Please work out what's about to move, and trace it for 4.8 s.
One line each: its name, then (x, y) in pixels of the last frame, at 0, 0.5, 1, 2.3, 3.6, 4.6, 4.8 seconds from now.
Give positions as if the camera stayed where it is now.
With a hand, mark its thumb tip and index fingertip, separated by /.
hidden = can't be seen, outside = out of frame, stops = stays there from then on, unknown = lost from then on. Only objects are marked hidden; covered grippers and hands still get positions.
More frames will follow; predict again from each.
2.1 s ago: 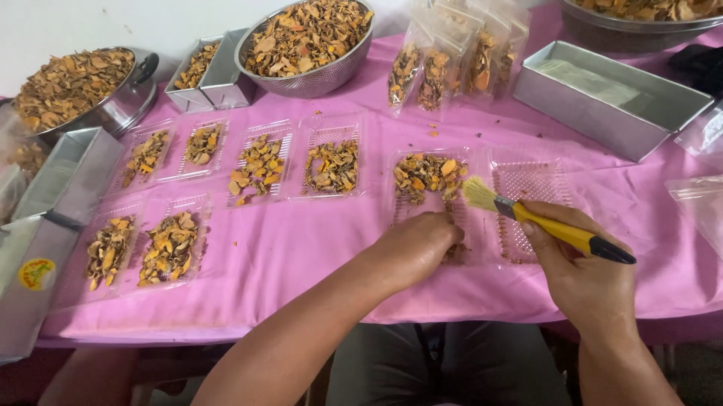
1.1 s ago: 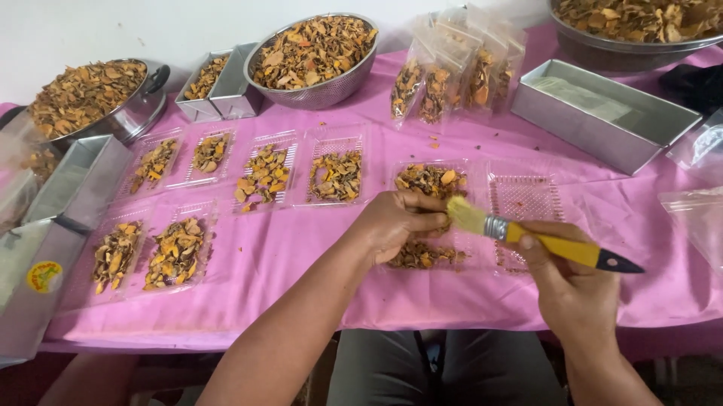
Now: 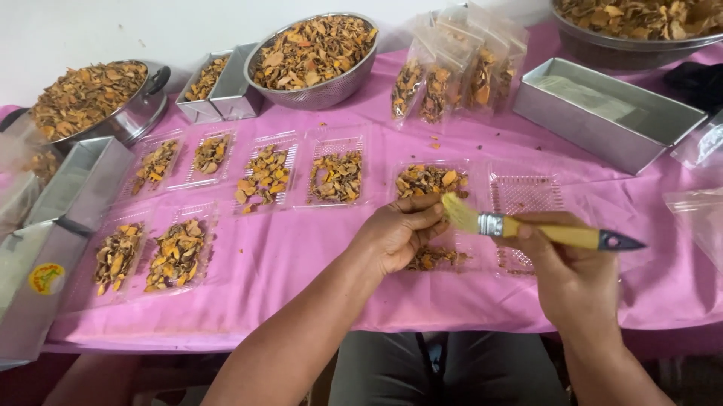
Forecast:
yellow-handled paintbrush: (542, 231) (601, 238) (591, 241) (473, 254) (579, 242) (537, 261) (551, 250)
clear plastic clamshell tray of dried slices: (480, 218) (480, 218) (480, 218) (490, 231) stops
pinch of dried orange slices: (442, 206) (428, 159) hidden hidden hidden hidden hidden
left hand: (439, 211)/(441, 197) (431, 165)/(436, 157) (420, 180)/(449, 164) (394, 287)/(399, 264) (441, 251)/(472, 245) (451, 223)/(456, 214) (446, 218)/(448, 206)
right hand: (523, 230)/(518, 219) (580, 230)/(581, 220) (570, 236)/(571, 223) (451, 257)/(452, 245) (555, 236)/(555, 227) (516, 260)/(516, 251) (531, 248)/(531, 237)

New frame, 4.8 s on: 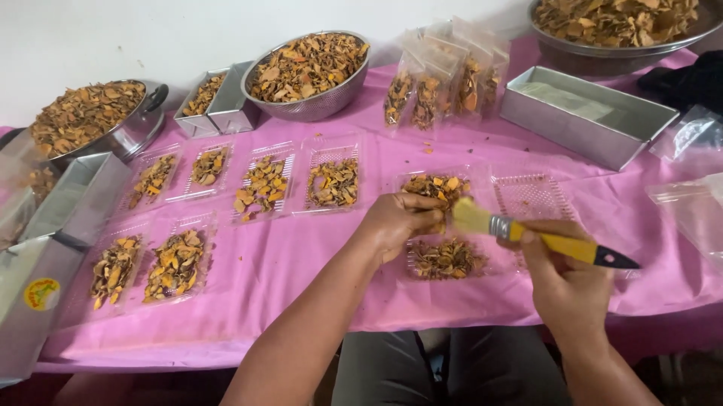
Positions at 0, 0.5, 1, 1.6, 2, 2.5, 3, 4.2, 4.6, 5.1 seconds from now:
yellow-handled paintbrush: (543, 238) (579, 230) (583, 235) (589, 238) (580, 242) (581, 242) (582, 243) (551, 235) (539, 246) (604, 243)
pinch of dried orange slices: (443, 212) (436, 174) (443, 169) hidden hidden hidden hidden hidden hidden hidden
pinch of dried orange slices: hidden hidden hidden hidden hidden hidden hidden (441, 223) (437, 224) (439, 168)
left hand: (442, 216)/(443, 205) (444, 179)/(441, 165) (451, 176)/(451, 174) (465, 234)/(456, 233) (452, 261)/(447, 266) (426, 256)/(434, 257) (439, 262)/(440, 268) (441, 228)/(440, 218) (440, 230)/(436, 215) (444, 170)/(448, 162)
right hand: (525, 237)/(524, 227) (559, 223)/(556, 219) (561, 230)/(558, 224) (567, 230)/(564, 225) (558, 233)/(556, 227) (557, 234)/(555, 228) (560, 238)/(559, 231) (537, 233)/(530, 225) (521, 246)/(513, 241) (581, 236)/(575, 229)

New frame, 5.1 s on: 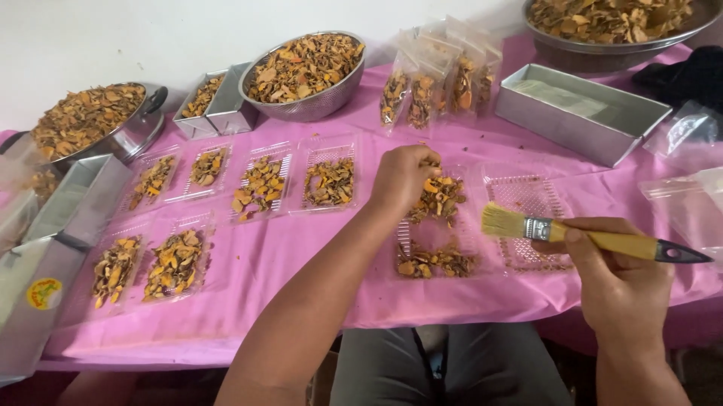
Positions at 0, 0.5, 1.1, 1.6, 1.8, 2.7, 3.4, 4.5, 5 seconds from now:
yellow-handled paintbrush: (593, 238) (594, 238) (561, 245) (559, 242) (557, 243) (555, 242) (526, 254) (523, 235) (543, 219)
left hand: (437, 168)/(441, 159) (447, 182)/(459, 170) (433, 264)/(431, 280) (438, 270)/(470, 265) (445, 283)/(445, 291) (421, 269)/(434, 216) (433, 225)/(435, 212) (430, 219)/(430, 206) (429, 216)/(431, 200)
right hand: (571, 231)/(565, 225) (575, 230)/(571, 224) (540, 240)/(540, 234) (539, 240)/(539, 233) (537, 239)/(537, 232) (535, 237)/(535, 230) (507, 251)/(502, 245) (504, 235)/(498, 228) (527, 213)/(517, 210)

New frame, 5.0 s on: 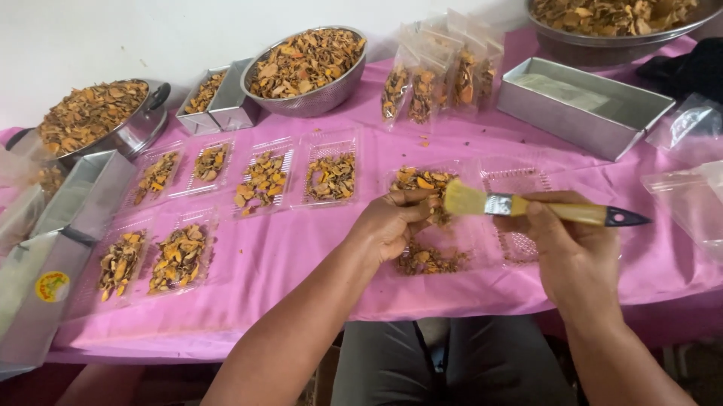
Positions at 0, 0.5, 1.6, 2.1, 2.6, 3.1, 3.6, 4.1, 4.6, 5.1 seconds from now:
yellow-handled paintbrush: (546, 210) (578, 226) (569, 230) (554, 234) (456, 233) (460, 237) (474, 217) (518, 215) (582, 220) (575, 227)
pinch of dried orange slices: (433, 205) (431, 156) hidden hidden hidden hidden hidden hidden hidden hidden
left hand: (432, 209)/(434, 194) (443, 158)/(445, 150) (424, 183)/(446, 179) (391, 269)/(404, 241) (397, 301)/(399, 287) (395, 300)/(397, 283) (398, 303)/(401, 283) (384, 292)/(401, 274) (459, 260)/(466, 266) (448, 260)/(455, 261)
right hand: (530, 205)/(520, 201) (560, 223)/(556, 216) (551, 227)/(547, 219) (536, 232)/(532, 223) (444, 235)/(437, 230) (449, 243)/(439, 242) (464, 218)/(459, 221) (498, 215)/(494, 214) (556, 212)/(550, 205) (552, 220)/(549, 218)

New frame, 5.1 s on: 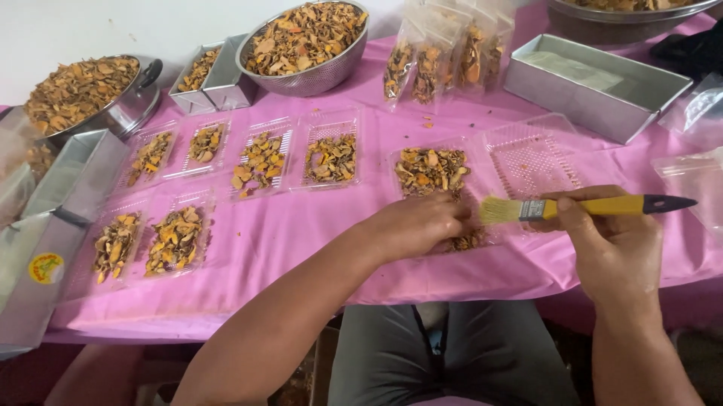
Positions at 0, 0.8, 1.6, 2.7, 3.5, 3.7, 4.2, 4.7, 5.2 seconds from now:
yellow-handled paintbrush: (586, 206) (584, 212) (587, 212) (535, 210) (572, 209) (576, 213) (551, 216) (565, 216) (565, 218)
left hand: (451, 242)/(457, 243) (437, 242)/(436, 248) (467, 229)/(460, 253) (443, 185)/(440, 170) (414, 153)/(461, 122) (435, 225)/(462, 203) (440, 243)/(456, 243) (461, 255)/(472, 256) (443, 246)/(422, 260)
right hand: (562, 200)/(559, 198) (561, 203)/(557, 203) (561, 204)/(561, 204) (519, 202)/(508, 199) (554, 201)/(548, 196) (558, 204)/(553, 200) (537, 207)/(524, 215) (550, 205)/(550, 206) (547, 205)/(546, 203)

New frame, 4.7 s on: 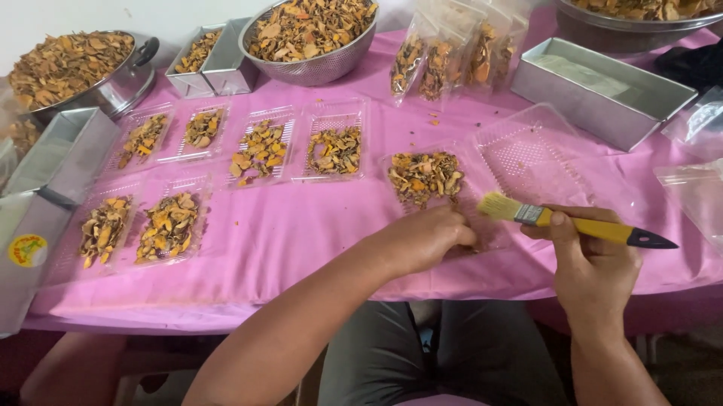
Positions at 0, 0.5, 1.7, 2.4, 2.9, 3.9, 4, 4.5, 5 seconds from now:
yellow-handled paintbrush: (574, 223) (574, 225) (550, 217) (555, 229) (547, 233) (618, 232) (614, 214) (602, 186) (541, 214)
clear plastic clamshell tray of dried slices: (480, 189) (480, 189) (480, 189) (480, 189) (478, 191) (488, 205) (482, 206) (462, 186) (449, 202)
pinch of dried orange slices: hidden hidden (442, 170) (448, 141) hidden hidden hidden hidden hidden
left hand: (466, 257)/(475, 259) (450, 248)/(430, 261) (447, 170)/(447, 159) (430, 147)/(459, 134) (428, 154)/(472, 140) (402, 259)/(437, 240) (404, 287)/(429, 256) (432, 283)/(448, 266) (535, 301)/(541, 289)
right hand: (559, 212)/(559, 213) (557, 212)/(555, 210) (537, 207)/(530, 203) (543, 219)/(532, 216) (531, 226)/(524, 220) (595, 235)/(594, 217) (591, 219)/(592, 202) (579, 195)/(581, 176) (531, 220)/(521, 203)

